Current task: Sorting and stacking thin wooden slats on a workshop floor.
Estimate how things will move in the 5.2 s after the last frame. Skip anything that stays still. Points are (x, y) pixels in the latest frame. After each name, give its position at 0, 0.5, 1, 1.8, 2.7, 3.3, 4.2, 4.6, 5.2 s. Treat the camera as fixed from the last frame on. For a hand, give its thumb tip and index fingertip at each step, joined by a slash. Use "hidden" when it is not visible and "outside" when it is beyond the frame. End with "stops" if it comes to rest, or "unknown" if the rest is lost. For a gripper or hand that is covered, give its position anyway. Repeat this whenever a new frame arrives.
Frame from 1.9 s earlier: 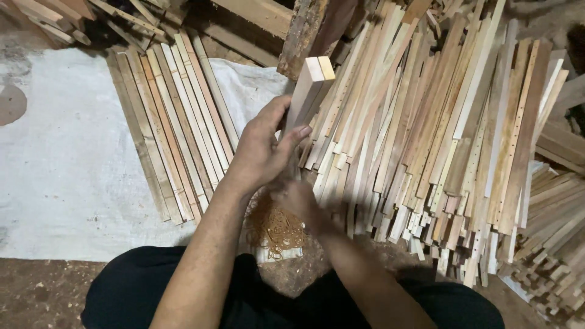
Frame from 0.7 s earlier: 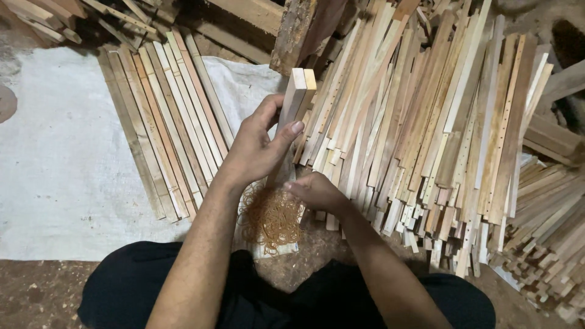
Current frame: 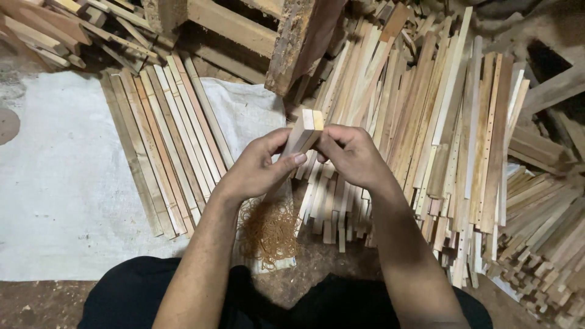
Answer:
pair of wooden slats, yellow and pale: (293, 155) (304, 154) (287, 152) (284, 157) (214, 118) (219, 114) (216, 111) (214, 109) (222, 112)
tan rubber band: (316, 144) (320, 122) (311, 160) (283, 149) (188, 73) (197, 73) hidden hidden hidden
left hand: (301, 159)/(305, 135) (314, 164)/(321, 142) (302, 156)/(301, 134) (310, 157)/(292, 125) (241, 145)/(232, 151) (239, 173)/(240, 172) (236, 178)/(237, 176) (239, 178)/(242, 176) (305, 177)/(302, 172)
right hand: (320, 133)/(318, 157) (325, 91)/(317, 107) (333, 158)/(331, 168) (286, 184)/(299, 143) (257, 202)/(254, 182) (236, 174)/(241, 169) (243, 172)/(246, 163) (239, 176)/(240, 168) (313, 179)/(318, 174)

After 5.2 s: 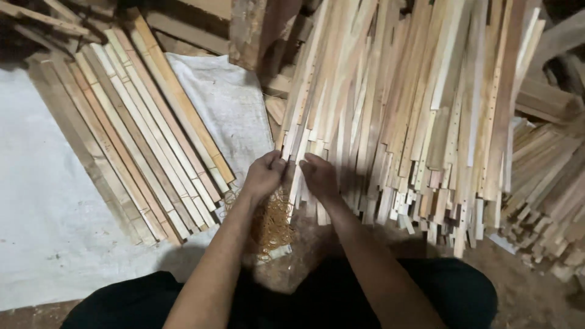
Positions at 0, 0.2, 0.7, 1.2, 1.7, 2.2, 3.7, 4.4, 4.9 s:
pair of pinkish drilled wooden slats: hidden hidden (354, 108) (358, 102) (344, 103) (323, 102) (290, 85) (251, 125) (250, 140)
left hand: (288, 163)/(286, 156) (320, 167)/(318, 159) (337, 175)/(335, 171) (342, 171)/(338, 168) (329, 155)/(328, 159) (316, 157)/(318, 160) (303, 89)/(299, 47) (260, 105)/(261, 86) (261, 108)/(263, 85)
right hand: (300, 161)/(305, 153) (342, 173)/(342, 181) (345, 177)/(349, 179) (337, 176)/(337, 178) (344, 178)/(342, 178) (323, 152)/(332, 150) (276, 164)/(271, 158) (265, 214)/(260, 214) (260, 220)/(265, 221)

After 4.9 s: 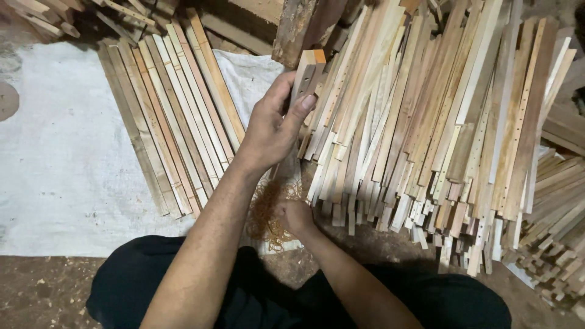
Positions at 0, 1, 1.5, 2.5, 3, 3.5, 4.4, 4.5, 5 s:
pair of pinkish drilled wooden slats: (291, 126) (306, 131) (316, 129) (327, 135) (317, 132) (290, 178) (288, 117) stops
tan rubber band: hidden (331, 116) (354, 101) (321, 118) (310, 124) hidden hidden hidden hidden
left hand: (310, 94)/(313, 77) (325, 117)/(308, 63) (336, 121)/(342, 102) (347, 130)/(340, 122) (316, 147)/(316, 150) (272, 128)/(274, 140) (298, 111)/(302, 90) (302, 111)/(306, 88) (302, 104)/(303, 82)
right hand: (278, 214)/(283, 216) (342, 108)/(335, 111) (389, 31)/(365, 38) (310, 120)/(298, 130) (307, 136)/(314, 114) (289, 204)/(280, 199) (280, 198)/(281, 203) (282, 212)/(288, 217) (292, 184)/(291, 183)

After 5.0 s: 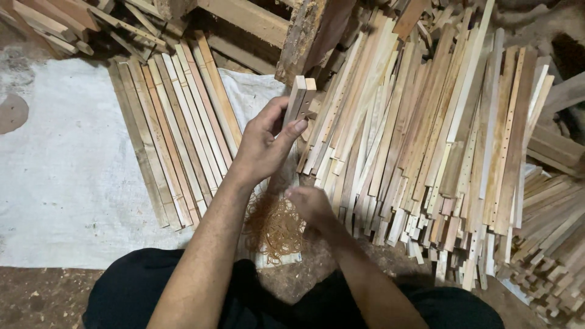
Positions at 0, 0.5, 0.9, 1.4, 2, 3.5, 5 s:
pair of pinkish drilled wooden slats: (287, 137) (300, 146) (307, 150) (299, 140) (310, 146) (210, 114) (219, 115)
tan rubber band: (286, 196) (322, 137) (340, 130) (322, 147) (307, 144) hidden hidden
left hand: (301, 122)/(302, 104) (310, 149)/(316, 131) (327, 149)/(333, 133) (319, 149)/(321, 126) (334, 142)/(331, 125) (222, 167)/(232, 173) (325, 176)/(328, 180)
right hand: (289, 198)/(289, 197) (328, 126)/(328, 144) (364, 71)/(349, 81) (345, 145)/(345, 153) (308, 167)/(297, 160) (233, 165)/(241, 162) (344, 163)/(349, 170)

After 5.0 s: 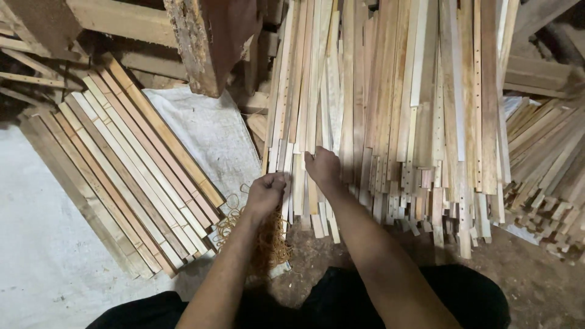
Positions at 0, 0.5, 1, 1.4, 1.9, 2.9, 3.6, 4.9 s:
pair of cream and tan drilled slats: hidden (299, 105) (284, 98) (294, 129) (294, 137) (180, 169) (174, 185) (201, 189)
tan rubber band: hidden hidden hidden hidden hidden hidden (240, 227) (239, 165)
left hand: (283, 178)/(289, 180) (281, 162)/(290, 173) (275, 166)/(280, 171) (281, 171)/(286, 180) (283, 185)/(286, 191) (191, 158)/(192, 138) (181, 153)/(187, 135) (222, 181)/(233, 162)
right hand: (307, 153)/(316, 158) (309, 164)/(309, 168) (299, 154)/(305, 152) (287, 218)/(290, 213) (300, 179)/(301, 179) (241, 220)/(238, 218) (243, 228)/(242, 224) (241, 153)/(247, 170)

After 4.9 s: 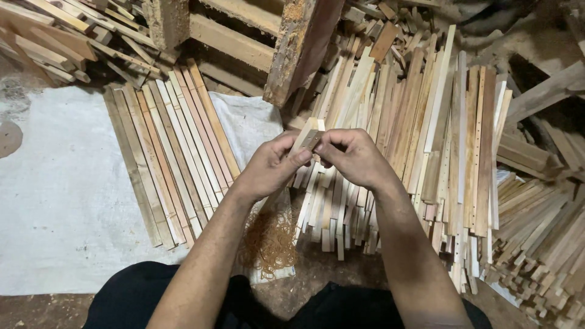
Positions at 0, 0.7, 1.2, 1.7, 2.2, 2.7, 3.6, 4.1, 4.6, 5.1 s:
pair of cream and tan drilled slats: (292, 160) (290, 156) (303, 156) (304, 159) (294, 154) (240, 136) (274, 142) (276, 147) (281, 154) (291, 163)
tan rubber band: (315, 153) (313, 142) (307, 144) (330, 144) (300, 149) hidden hidden hidden hidden hidden
tan rubber band: hidden hidden hidden hidden hidden hidden hidden hidden (291, 198) (314, 155)
left hand: (312, 156)/(316, 148) (305, 147)/(306, 124) (325, 147)/(326, 138) (327, 156)/(320, 149) (309, 151)/(305, 122) (208, 101)/(195, 91) (285, 132)/(288, 120) (290, 133)/(289, 117) (293, 137)/(295, 122) (306, 155)/(310, 141)
right hand: (319, 145)/(320, 157) (321, 135)/(319, 144) (313, 133)/(304, 131) (349, 119)/(346, 125) (315, 164)/(310, 158) (299, 172)/(271, 175) (267, 222)/(270, 217) (278, 237)/(275, 233) (293, 199)/(290, 197) (319, 148)/(319, 157)

